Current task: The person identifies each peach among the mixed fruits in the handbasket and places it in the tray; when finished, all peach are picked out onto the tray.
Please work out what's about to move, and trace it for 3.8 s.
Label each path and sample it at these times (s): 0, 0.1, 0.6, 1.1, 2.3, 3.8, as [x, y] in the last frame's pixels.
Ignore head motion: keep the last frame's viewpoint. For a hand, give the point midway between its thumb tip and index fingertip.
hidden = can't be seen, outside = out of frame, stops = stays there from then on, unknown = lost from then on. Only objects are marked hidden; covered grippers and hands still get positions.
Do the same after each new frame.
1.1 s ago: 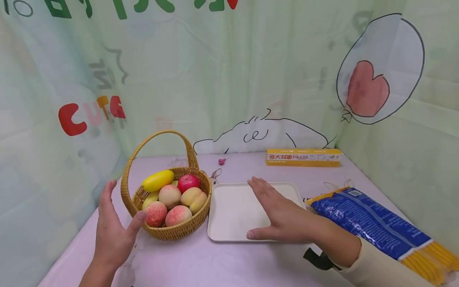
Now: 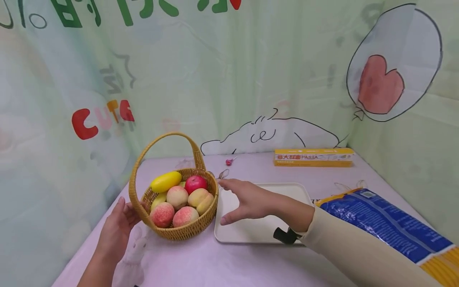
right hand: [228, 199] [226, 200] [218, 197] [211, 196] [210, 204] [205, 197]

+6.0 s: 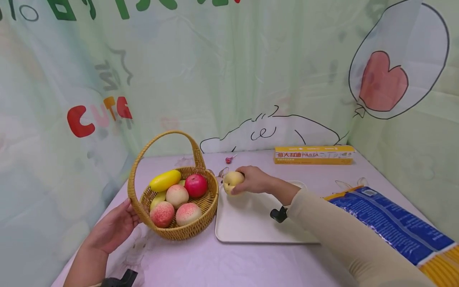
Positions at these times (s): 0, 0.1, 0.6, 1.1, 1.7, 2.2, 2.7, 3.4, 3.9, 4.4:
yellow peach: [233, 183] [233, 184] [231, 186] [228, 187] [231, 195] stops
right hand: [243, 185] [243, 188] [242, 190] [240, 186] [234, 178] [225, 171] [217, 176] [204, 191] [199, 198] [195, 205]

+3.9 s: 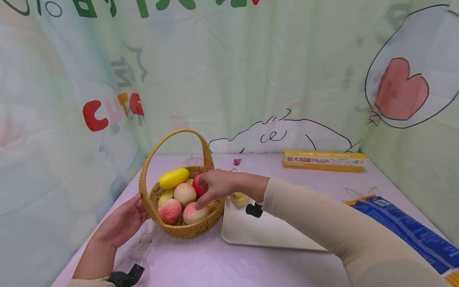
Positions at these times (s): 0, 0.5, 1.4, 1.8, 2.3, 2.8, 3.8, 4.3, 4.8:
pink-topped white peach: [195, 213] [195, 213] [194, 213] [194, 209] [198, 205] [207, 196] [226, 184] [241, 180] [253, 179]
right hand: [207, 197] [203, 205] [205, 214] [202, 212] [205, 206] [212, 197] [233, 183] [247, 178] [260, 177]

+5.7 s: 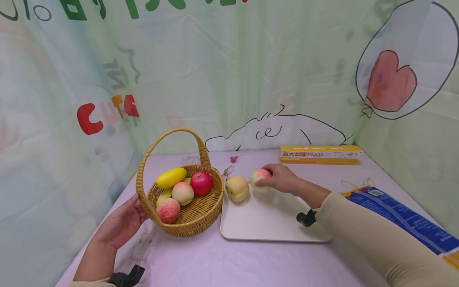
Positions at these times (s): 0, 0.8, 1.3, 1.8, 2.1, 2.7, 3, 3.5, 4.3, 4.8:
right hand: [267, 178] [267, 183] [267, 177] [260, 170] [252, 171] [238, 171] [233, 173] [221, 177] [202, 179] [194, 181]

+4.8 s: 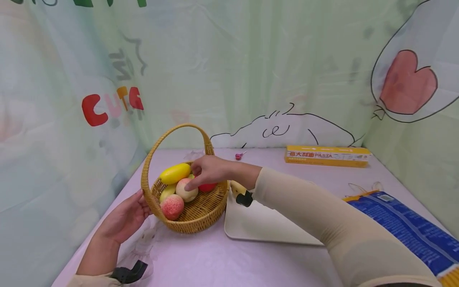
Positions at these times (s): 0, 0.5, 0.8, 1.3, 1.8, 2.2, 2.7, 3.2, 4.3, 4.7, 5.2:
pale cream peach: [186, 190] [186, 190] [187, 190] [187, 190] [188, 191] [189, 191] [190, 190] [189, 187] [189, 179] [194, 177] [206, 177]
right hand: [199, 179] [195, 180] [194, 184] [197, 188] [198, 192] [199, 193] [199, 192] [199, 188] [199, 178] [204, 176] [216, 176]

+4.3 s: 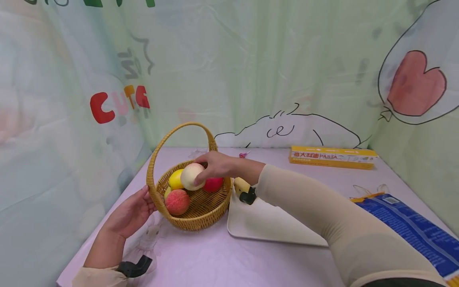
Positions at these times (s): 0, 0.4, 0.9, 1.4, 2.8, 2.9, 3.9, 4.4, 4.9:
pale cream peach: [193, 177] [198, 175] [210, 175] [223, 176] [244, 207] [244, 209] [248, 214] stops
right hand: [203, 176] [207, 175] [220, 175] [232, 176] [254, 209] [254, 211] [256, 211] [256, 210] [256, 203]

